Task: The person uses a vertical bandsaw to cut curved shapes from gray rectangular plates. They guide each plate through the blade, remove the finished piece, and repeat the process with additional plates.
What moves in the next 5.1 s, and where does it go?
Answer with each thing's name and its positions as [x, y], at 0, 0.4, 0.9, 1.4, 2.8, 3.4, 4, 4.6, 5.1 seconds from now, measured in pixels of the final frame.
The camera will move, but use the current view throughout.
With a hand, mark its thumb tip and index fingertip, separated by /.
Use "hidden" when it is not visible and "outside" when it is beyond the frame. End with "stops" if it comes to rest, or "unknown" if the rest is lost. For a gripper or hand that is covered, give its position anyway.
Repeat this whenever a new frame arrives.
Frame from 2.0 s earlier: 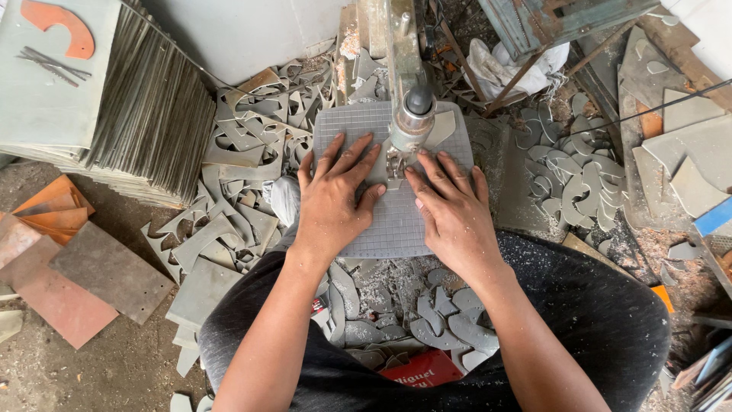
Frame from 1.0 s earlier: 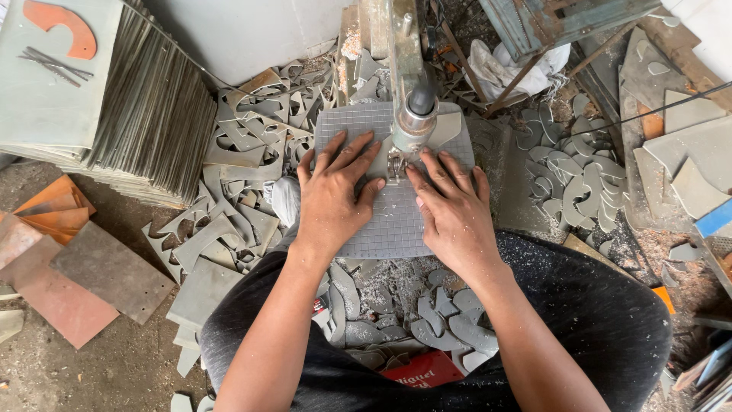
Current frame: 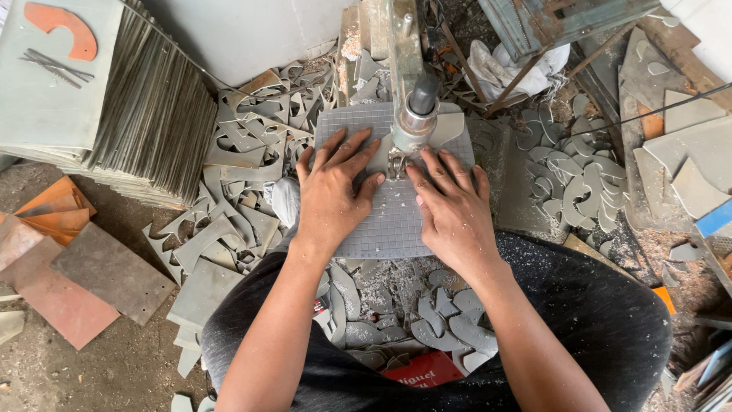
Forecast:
gray curved plate piece: [403, 147] [403, 144] [385, 137] [338, 174] hidden hidden hidden hidden hidden
gray plate piece with a pointed curved edge: hidden hidden hidden hidden hidden hidden [451, 304] [480, 276] [435, 288]
gray elongated wavy plate piece: hidden hidden hidden hidden hidden hidden [425, 255] [410, 236] [393, 310]
left hand: [378, 181]/[377, 141] [376, 178]/[375, 139] [370, 168]/[362, 139] [374, 198]/[364, 189] [393, 316]/[398, 306] [404, 318]/[406, 311] [411, 235]/[395, 233] [368, 214]/[364, 203] [421, 238]/[433, 224]
right hand: [425, 200]/[410, 169] [426, 200]/[411, 167] [440, 219]/[427, 181] [421, 242]/[408, 221] [444, 224]/[456, 219] [438, 224]/[452, 224] [452, 243]/[438, 237] [462, 237]/[457, 231] [435, 283]/[425, 249]

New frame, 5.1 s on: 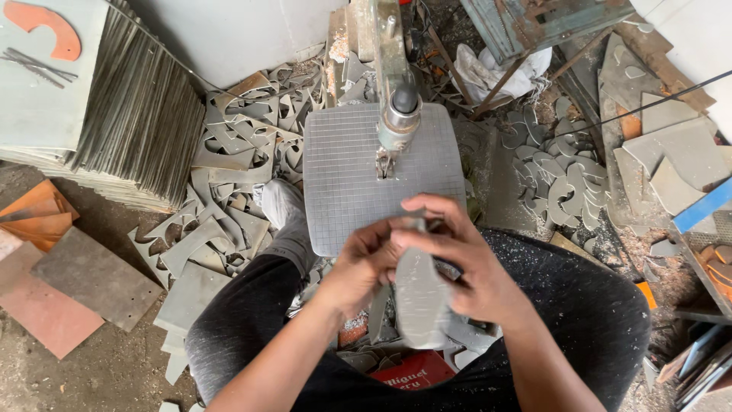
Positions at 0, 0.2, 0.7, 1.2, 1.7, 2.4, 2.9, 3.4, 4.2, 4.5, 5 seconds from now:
gray plate piece with a pointed curved edge: [420, 286] [430, 242] [395, 218] [396, 204] [394, 203] [398, 201] stops
gray elongated wavy plate piece: [379, 309] [360, 309] stops
left hand: [406, 236]/[417, 223] [399, 234]/[404, 215] [369, 207]/[355, 197] [382, 222]/[368, 193] [382, 222]/[366, 193] [389, 218]/[372, 194] [389, 218]/[370, 194] [388, 216]/[371, 192] [379, 214]/[366, 185] stops
right hand: [420, 281]/[408, 247] [433, 257]/[430, 242] [414, 248]/[418, 203] [419, 233]/[418, 200] [418, 229]/[417, 197] [425, 223]/[419, 192] [424, 224]/[420, 193] [423, 223]/[420, 192] [415, 228]/[416, 194] stops

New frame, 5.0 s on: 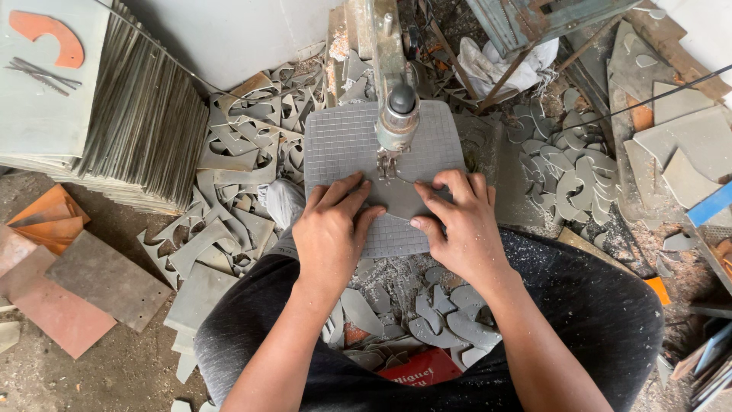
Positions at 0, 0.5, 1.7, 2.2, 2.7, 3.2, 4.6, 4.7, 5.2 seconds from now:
left hand: [380, 211]/[365, 184] [379, 209]/[365, 180] [385, 203]/[364, 174] [396, 209]/[363, 171] [396, 206]/[362, 167] [395, 204]/[363, 164] [393, 210]/[369, 179] stops
right hand: [418, 224]/[418, 191] [415, 223]/[416, 190] [407, 220]/[415, 186] [407, 219]/[416, 186] [405, 217]/[415, 183] [402, 215]/[417, 181] [414, 220]/[423, 186] stops

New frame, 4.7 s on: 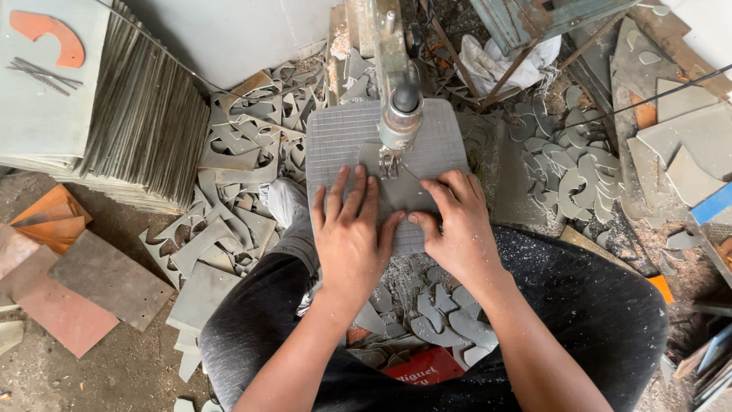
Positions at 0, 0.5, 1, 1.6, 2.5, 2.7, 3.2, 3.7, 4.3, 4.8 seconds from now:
left hand: [399, 214]/[371, 179] [397, 209]/[369, 175] [395, 206]/[368, 172] [394, 202]/[368, 165] [387, 199]/[371, 159] [385, 198]/[372, 157] [382, 196]/[374, 154] [380, 190]/[376, 150] [375, 183]/[363, 154] [385, 206]/[371, 171]
right hand: [414, 217]/[424, 184] [410, 218]/[423, 185] [404, 218]/[421, 186] [411, 227]/[414, 190] [424, 219]/[410, 191] [423, 220]/[410, 192] [416, 219]/[408, 191] [413, 219]/[408, 189] [399, 228]/[408, 190] [399, 222]/[407, 188]

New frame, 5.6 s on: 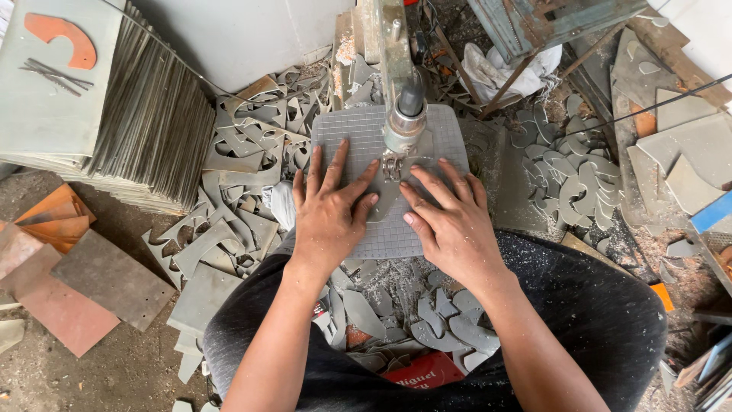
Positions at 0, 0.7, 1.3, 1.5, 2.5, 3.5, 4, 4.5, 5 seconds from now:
gray plate piece with a pointed curved edge: [395, 180] [395, 175] [395, 173] [394, 172] [393, 164] [392, 153] hidden hidden hidden
gray elongated wavy plate piece: [364, 314] [364, 314] [364, 314] [364, 314] [364, 314] [364, 314] [364, 314] [403, 327] [445, 341]
left hand: [373, 200]/[377, 166] [362, 181]/[356, 148] [376, 200]/[363, 181] [374, 198]/[365, 179] [369, 185]/[367, 166] [364, 164]/[360, 146] [321, 185]/[315, 171] [384, 312]/[376, 303] [365, 316]/[368, 303]
right hand: [409, 216]/[406, 192] [416, 211]/[412, 183] [413, 211]/[411, 180] [414, 211]/[411, 181] [415, 214]/[412, 184] [413, 212]/[413, 180] [459, 195]/[473, 172] [452, 197]/[474, 165] [452, 200]/[474, 169]

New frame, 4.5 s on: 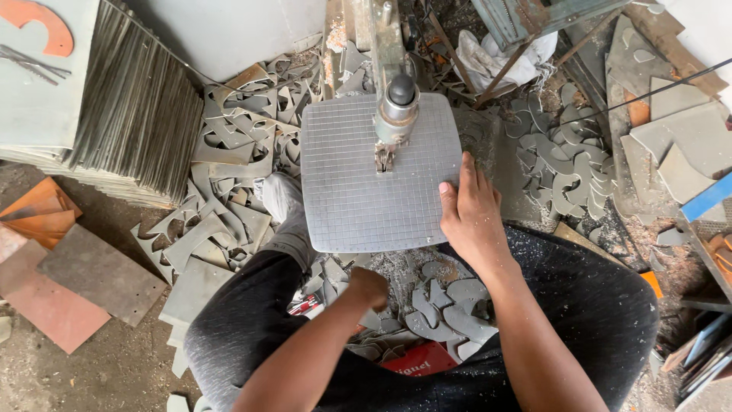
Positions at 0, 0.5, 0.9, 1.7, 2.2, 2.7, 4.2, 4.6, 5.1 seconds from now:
gray elongated wavy plate piece: [396, 317] [439, 330] [475, 342] [417, 197] [415, 202] [450, 210] [390, 193] stops
left hand: [378, 302]/[370, 293] [359, 306]/[363, 293] [437, 332]/[436, 318] [398, 248]/[381, 211] [380, 244]/[371, 203] [411, 264]/[414, 244] [383, 214]/[364, 191] stops
right hand: [446, 186]/[469, 153] [446, 189]/[468, 157] [457, 186]/[466, 151] [436, 207]/[473, 158] [458, 197]/[462, 175] [460, 240]/[472, 253] [418, 220]/[411, 194] stops

